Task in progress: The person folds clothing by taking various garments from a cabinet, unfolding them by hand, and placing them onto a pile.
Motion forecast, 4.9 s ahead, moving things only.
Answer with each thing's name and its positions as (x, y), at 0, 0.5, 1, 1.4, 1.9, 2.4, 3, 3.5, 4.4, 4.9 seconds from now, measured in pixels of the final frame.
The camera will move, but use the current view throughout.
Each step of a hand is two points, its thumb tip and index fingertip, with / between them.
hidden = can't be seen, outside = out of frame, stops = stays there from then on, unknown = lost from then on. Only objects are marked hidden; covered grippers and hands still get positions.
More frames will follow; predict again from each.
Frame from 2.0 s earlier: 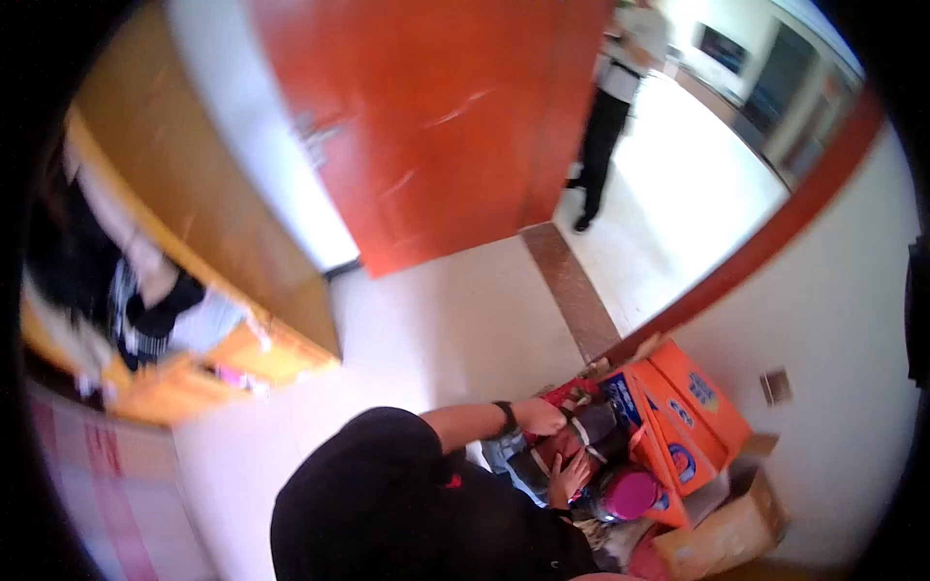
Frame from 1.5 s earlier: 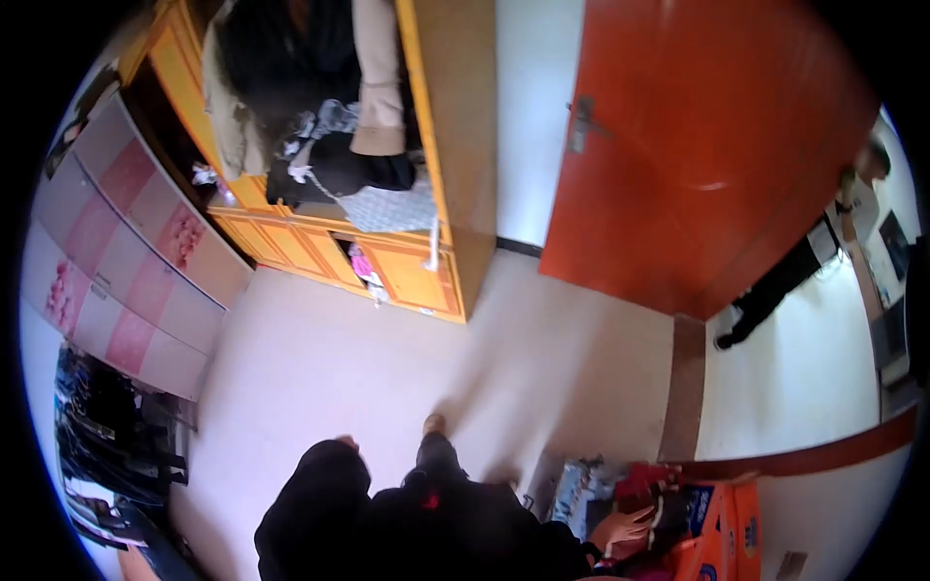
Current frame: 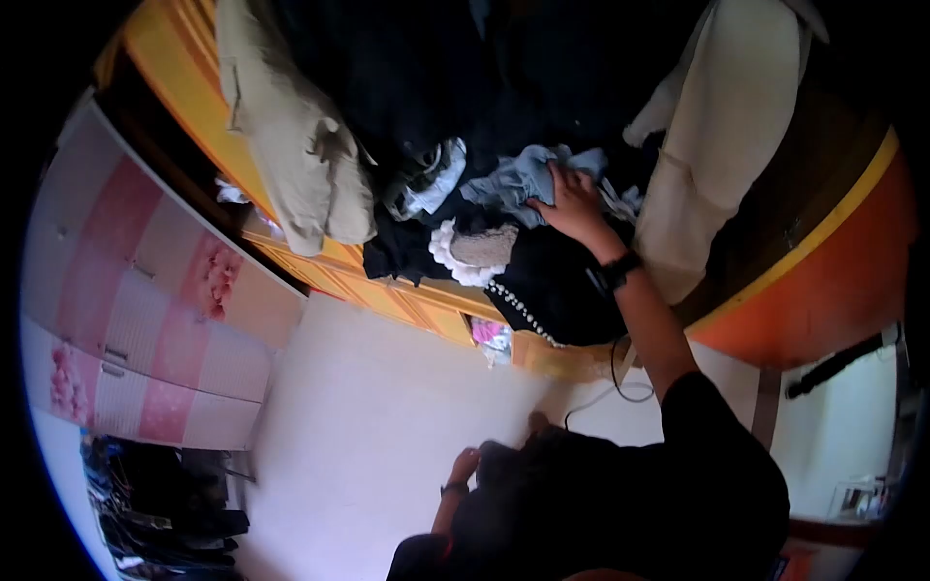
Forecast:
light grey-blue shirt: (529, 182) (641, 168) (571, 322) (581, 502) outside (680, 580) outside outside outside outside
left hand: (474, 453)/(478, 455) (414, 419)/(419, 420) (449, 378)/(456, 379) (597, 476)/(609, 475) outside outside outside/(750, 580) (791, 567)/(790, 564) outside unknown
right hand: (538, 192)/(546, 161) (678, 185)/(682, 166) (567, 413)/(573, 400) (605, 575)/(623, 564) outside outside outside outside outside outside

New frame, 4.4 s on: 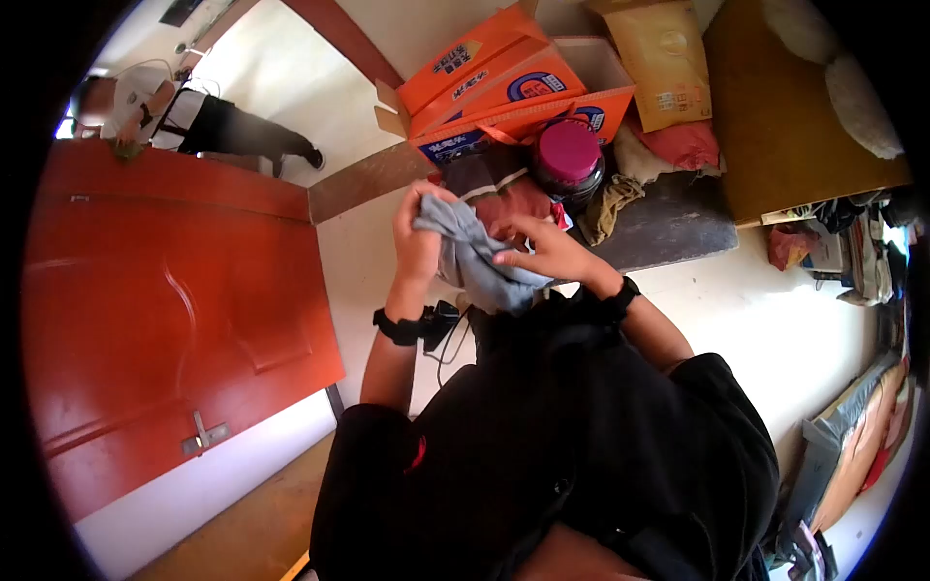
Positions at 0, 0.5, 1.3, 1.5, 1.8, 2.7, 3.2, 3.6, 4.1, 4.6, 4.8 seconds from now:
light grey-blue shirt: (480, 259) (456, 223) (483, 124) (510, 199) (506, 226) (483, 169) (508, 245) (502, 212) (474, 202) (493, 208) (493, 208)
left hand: (443, 218)/(443, 200) (325, 190)/(317, 185) (324, 220)/(324, 199) (435, 295)/(437, 285) (461, 317)/(459, 303) (378, 237)/(362, 244) (483, 314)/(486, 311) (437, 203)/(395, 188) (494, 403)/(495, 406) (511, 354)/(512, 348) (495, 420)/(494, 409)
right hand: (500, 261)/(499, 238) (562, 205)/(568, 191) (687, 107)/(676, 93) (648, 239)/(632, 216) (645, 266)/(630, 251) (626, 118)/(626, 105) (572, 271)/(575, 260) (528, 154)/(546, 117) (463, 211)/(456, 183) (476, 252)/(467, 221) (463, 358)/(452, 343)

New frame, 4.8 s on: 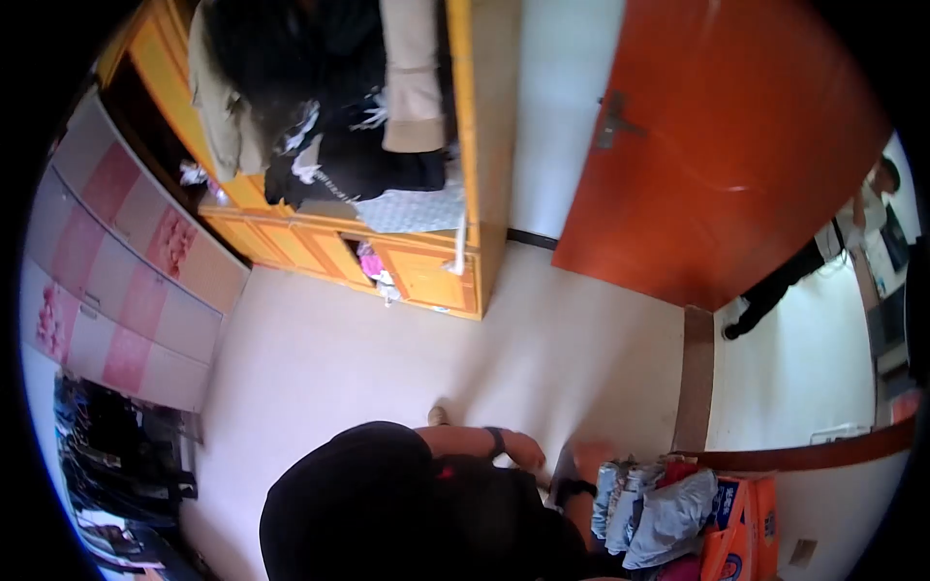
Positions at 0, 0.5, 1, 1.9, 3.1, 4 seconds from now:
black skirt with white bows: (363, 112) (363, 112) (363, 112) (362, 127) (267, 148) (276, 430)
left hand: (531, 465)/(537, 464) (298, 393)/(302, 392) (339, 440)/(342, 442) (293, 192)/(300, 187) (330, 138)/(344, 136) (403, 385)/(399, 386)
right hand: (578, 444)/(593, 439) (424, 371)/(428, 362) (342, 191)/(347, 158) (378, 108)/(387, 104) (190, 299)/(195, 301) (242, 508)/(254, 515)

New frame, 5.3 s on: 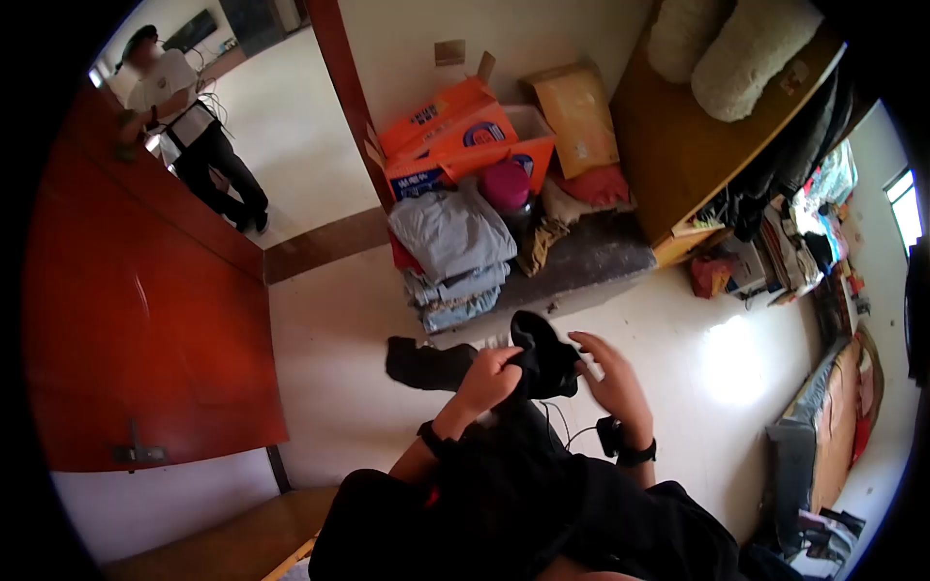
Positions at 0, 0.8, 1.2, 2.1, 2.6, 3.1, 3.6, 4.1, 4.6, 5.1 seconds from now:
black skirt with white bows: (509, 363) (539, 229) (529, 200) (484, 211) (509, 200) (474, 230) (472, 214) (452, 12) (493, 178) (505, 208)
left hand: (510, 365)/(521, 354) (505, 217)/(507, 211) (543, 230)/(542, 184) (445, 131)/(454, 134) (350, 182)/(359, 185) (303, 220)/(314, 214) (186, 322)/(188, 307) unknown
right hand: (582, 369)/(581, 339) (552, 219)/(543, 221) (522, 181)/(515, 176) (550, 260)/(546, 253) (614, 178)/(608, 178) (607, 215)/(598, 209) (622, 168)/(604, 156) outside (690, 187)/(677, 183) (692, 185)/(681, 181)

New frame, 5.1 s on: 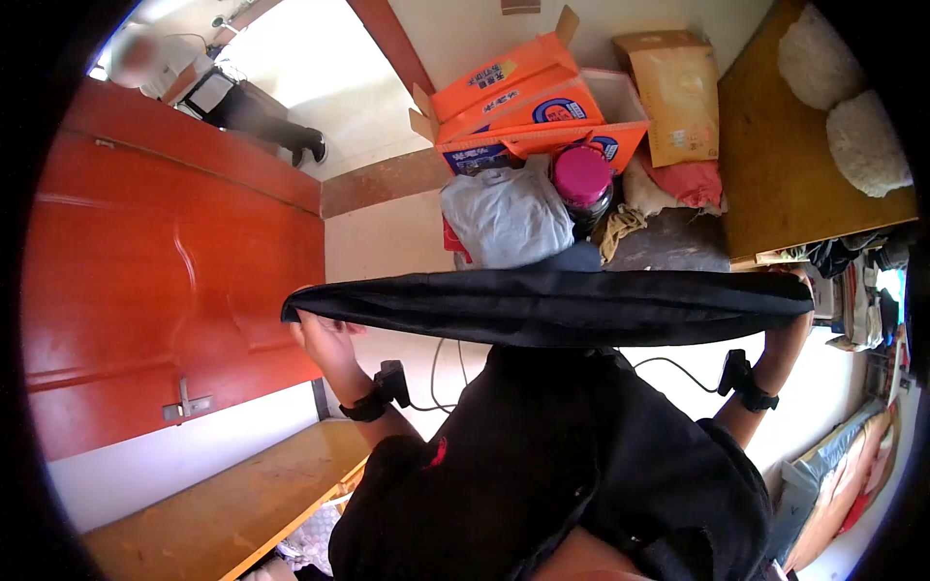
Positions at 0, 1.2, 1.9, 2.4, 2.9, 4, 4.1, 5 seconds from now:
black skirt with white bows: (549, 306) (531, 343) (505, 185) (505, 265) (518, 267) (524, 214) (525, 217) (572, 191)
left hand: (290, 302)/(305, 290) (205, 340)/(201, 308) (211, 171)/(228, 154) (111, 303)/(113, 285) (277, 280)/(291, 271) (473, 282)/(473, 273) (475, 302)/(466, 273) (555, 163)/(548, 162)
right hand: (796, 286)/(786, 272) (900, 294)/(892, 257) (782, 104)/(782, 91) (901, 259)/(893, 228) (760, 258)/(748, 245) (576, 335)/(578, 336) (579, 341)/(583, 339) (604, 212)/(538, 210)

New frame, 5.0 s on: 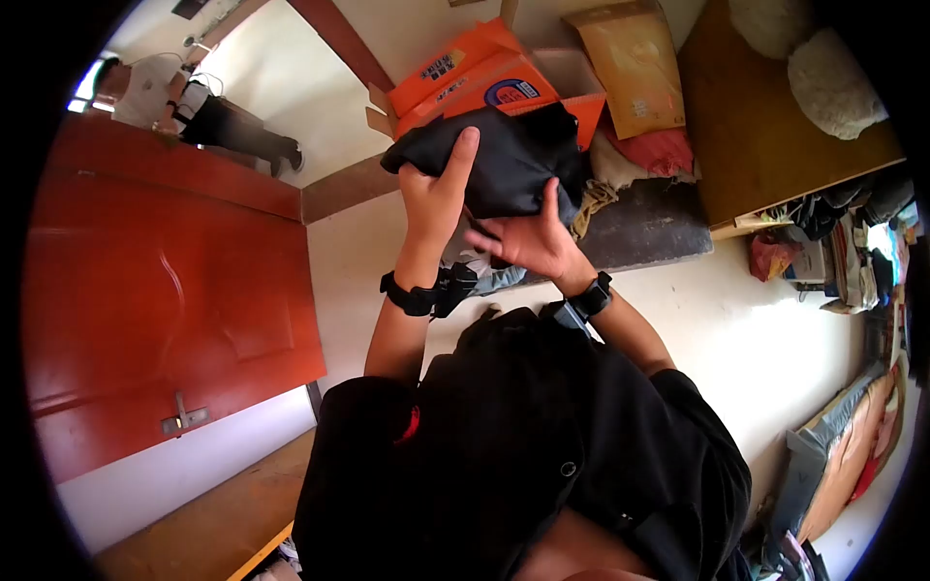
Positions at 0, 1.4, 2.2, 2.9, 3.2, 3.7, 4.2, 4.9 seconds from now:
black skirt with white bows: (501, 160) (471, 219) (489, 279) (516, 293) (547, 301) (511, 272) (346, 164) (447, 211)
left hand: (471, 133)/(470, 134) (440, 198)/(441, 163) (506, 307)/(520, 265) (469, 325)/(485, 309) (442, 341)/(462, 333) (425, 329)/(419, 291) (313, 284)/(303, 264) (437, 303)/(436, 292)
right hand: (542, 177)/(478, 185) (601, 328)/(586, 301) (647, 258)/(624, 187) (626, 278)/(599, 241) (648, 313)/(629, 271) (571, 228)/(569, 207) (468, 98)/(478, 80) (503, 182)/(505, 172)

